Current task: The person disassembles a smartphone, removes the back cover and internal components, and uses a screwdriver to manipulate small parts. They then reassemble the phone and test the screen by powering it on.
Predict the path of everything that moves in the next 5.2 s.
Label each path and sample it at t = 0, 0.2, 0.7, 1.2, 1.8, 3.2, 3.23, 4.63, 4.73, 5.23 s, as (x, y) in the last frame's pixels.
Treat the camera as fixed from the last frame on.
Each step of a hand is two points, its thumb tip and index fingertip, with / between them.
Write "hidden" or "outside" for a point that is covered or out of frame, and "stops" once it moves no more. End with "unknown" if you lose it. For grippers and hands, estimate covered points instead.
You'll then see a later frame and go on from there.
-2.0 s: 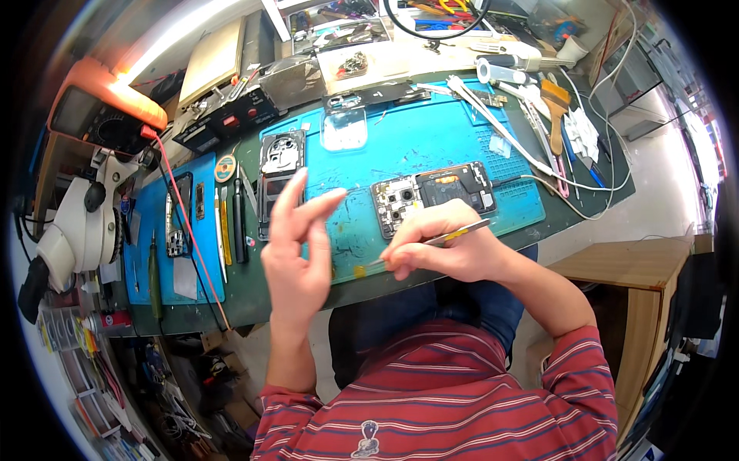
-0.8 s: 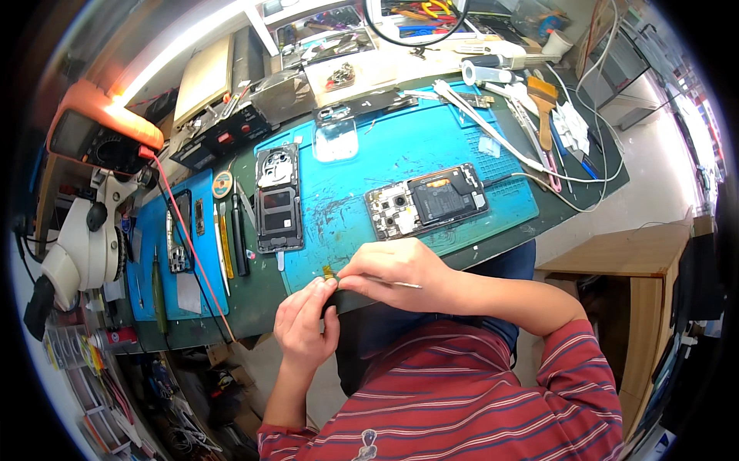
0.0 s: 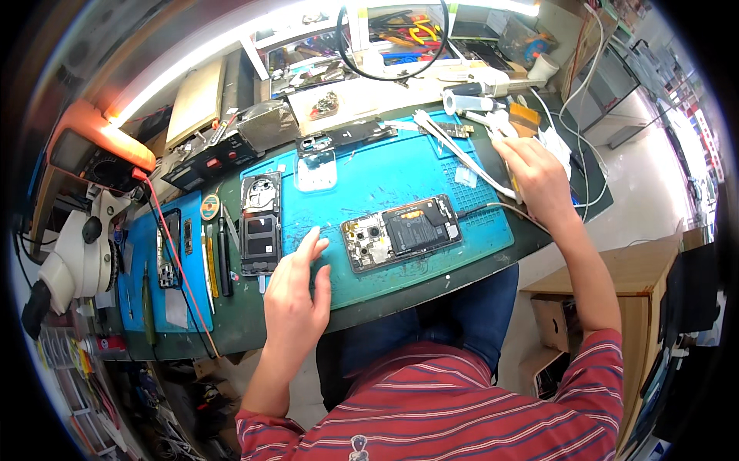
black motherboard cover with charging coil: (344, 136) (344, 136) (321, 145) (352, 159) (377, 196) (384, 241) stops
left hand: (321, 271)/(318, 233) (328, 265)/(336, 224) (307, 257)/(299, 225) (293, 218)/(307, 203) (327, 203)/(338, 192) (341, 282)/(339, 259) (345, 284)/(341, 263) (373, 296)/(357, 272) stops
right hand: (513, 170)/(501, 149) (499, 152)/(484, 131) (334, 161)/(338, 149) (369, 186)/(349, 169) (383, 223)/(357, 173) (393, 263)/(368, 222) stops

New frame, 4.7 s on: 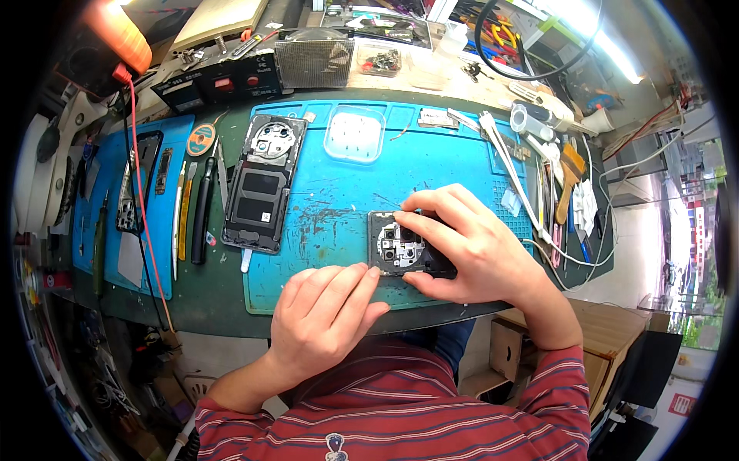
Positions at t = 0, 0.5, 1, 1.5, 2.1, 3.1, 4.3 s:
black motherboard cover with charging coil: (416, 245) (418, 246) (419, 150) (417, 145) (408, 141) (429, 136) (414, 247)
left hand: (379, 304)/(371, 273) (376, 303)/(370, 273) (342, 153)/(342, 128) (355, 115)/(357, 115) (350, 106)/(356, 113) (337, 108)/(343, 97) (340, 280)/(349, 263)
right hand: (416, 273)/(404, 217) (419, 272)/(410, 218) (421, 105)/(388, 136) (423, 98)/(389, 124) (420, 94)/(387, 120) (435, 105)/(400, 121) (415, 273)/(401, 227)

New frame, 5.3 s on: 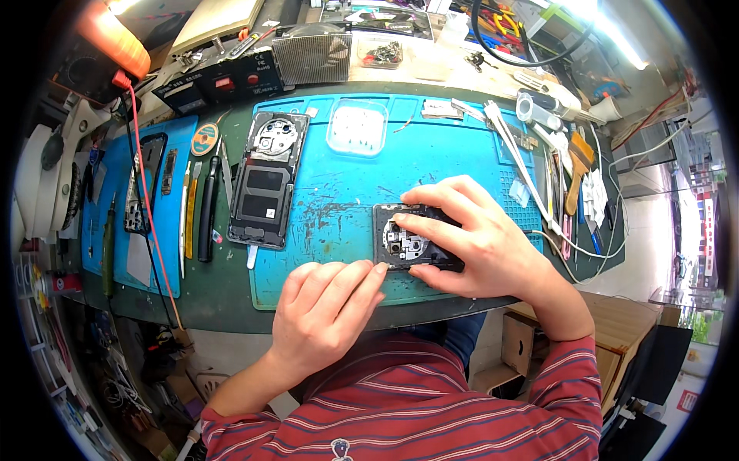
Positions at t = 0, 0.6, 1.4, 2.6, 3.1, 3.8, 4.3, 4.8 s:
left hand: (372, 295)/(377, 268) (374, 294)/(378, 269) (374, 295)/(377, 270) (370, 288)/(375, 264) (370, 262)/(375, 211) (371, 266)/(380, 210) (386, 264)/(393, 207) (382, 263)/(396, 206)
right hand: (421, 266)/(406, 221) (420, 266)/(404, 224) (417, 265)/(396, 216) (413, 265)/(384, 185) (407, 268)/(393, 178) (422, 260)/(422, 209) (419, 259)/(421, 207) (437, 271)/(434, 239)

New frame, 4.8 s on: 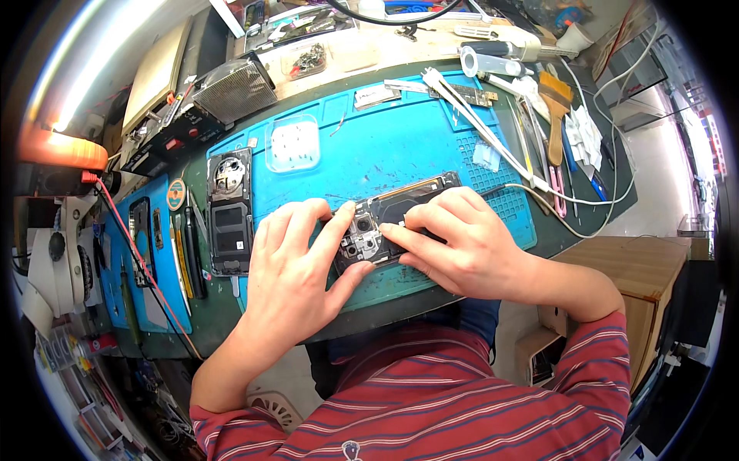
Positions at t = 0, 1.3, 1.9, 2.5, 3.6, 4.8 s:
thin metal scalpel with yellow band: hidden (546, 161) (451, 216) (450, 221) (449, 218) (448, 225)
right hand: (412, 262)/(395, 232) (528, 150)/(496, 125) (412, 228)/(404, 216) (411, 233)/(408, 222) stops

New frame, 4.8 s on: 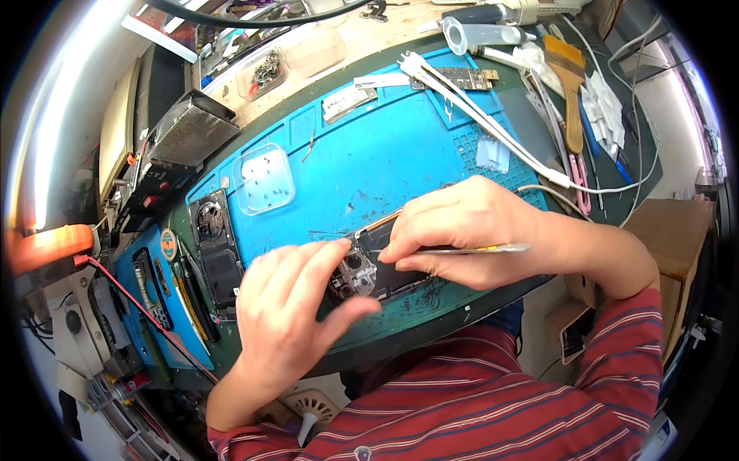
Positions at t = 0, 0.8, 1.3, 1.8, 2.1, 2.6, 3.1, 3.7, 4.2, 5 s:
thin metal scalpel with yellow band: (450, 251) (445, 249) (446, 237) (449, 233) (455, 229) (564, 168) (561, 152) hidden hidden hidden
small clear plastic screw box: (263, 179) (263, 179) (263, 179) (263, 179) (263, 179) (263, 179) (263, 179) (263, 179) (263, 178) (281, 215)
precision screwdriver: hidden hidden hidden hidden hidden hidden hidden hidden (420, 82) (332, 193)
left hand: (355, 282)/(342, 253) (348, 248)/(334, 238) (348, 246)/(333, 235) (346, 246)/(333, 233) (351, 246)/(336, 235) (340, 292)/(315, 240) (343, 290)/(306, 234) (145, 289)/(132, 268) (274, 199)/(235, 136) (251, 187)/(237, 160)
right hand: (407, 269)/(402, 258) (401, 269)/(394, 259) (403, 261)/(395, 251) (409, 258)/(400, 251) (412, 261)/(402, 253) (531, 142)/(527, 126) (568, 124)/(548, 105) (545, 95)/(541, 75) (434, 89)/(427, 84) (343, 192)/(299, 169)

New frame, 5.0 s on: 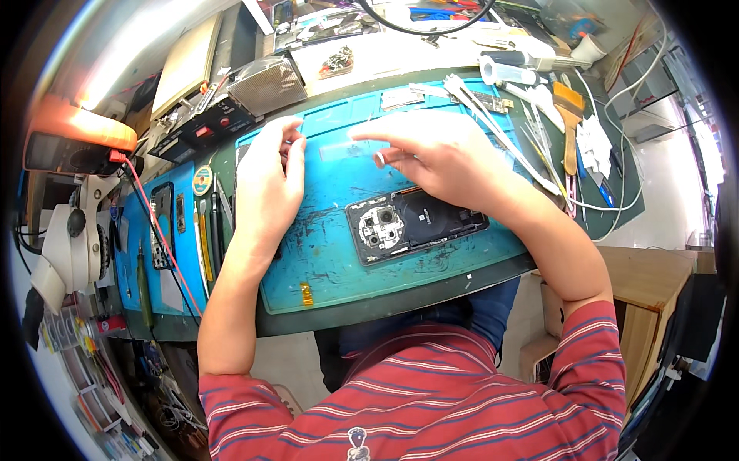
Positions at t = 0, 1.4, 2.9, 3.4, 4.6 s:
small clear plastic screw box: (344, 159) (409, 107) stops
precision screwdriver: (380, 159) (431, 58) (394, 125) (384, 161) (384, 165)
left hand: (303, 146)/(297, 121) (320, 152)/(313, 146) (343, 173)/(341, 152) (356, 199)/(357, 165) (340, 167)/(334, 161)
right hand: (388, 161)/(360, 134) (434, 75)/(433, 60) (401, 123)/(392, 81) (388, 162)/(364, 118) (381, 177)/(344, 120)

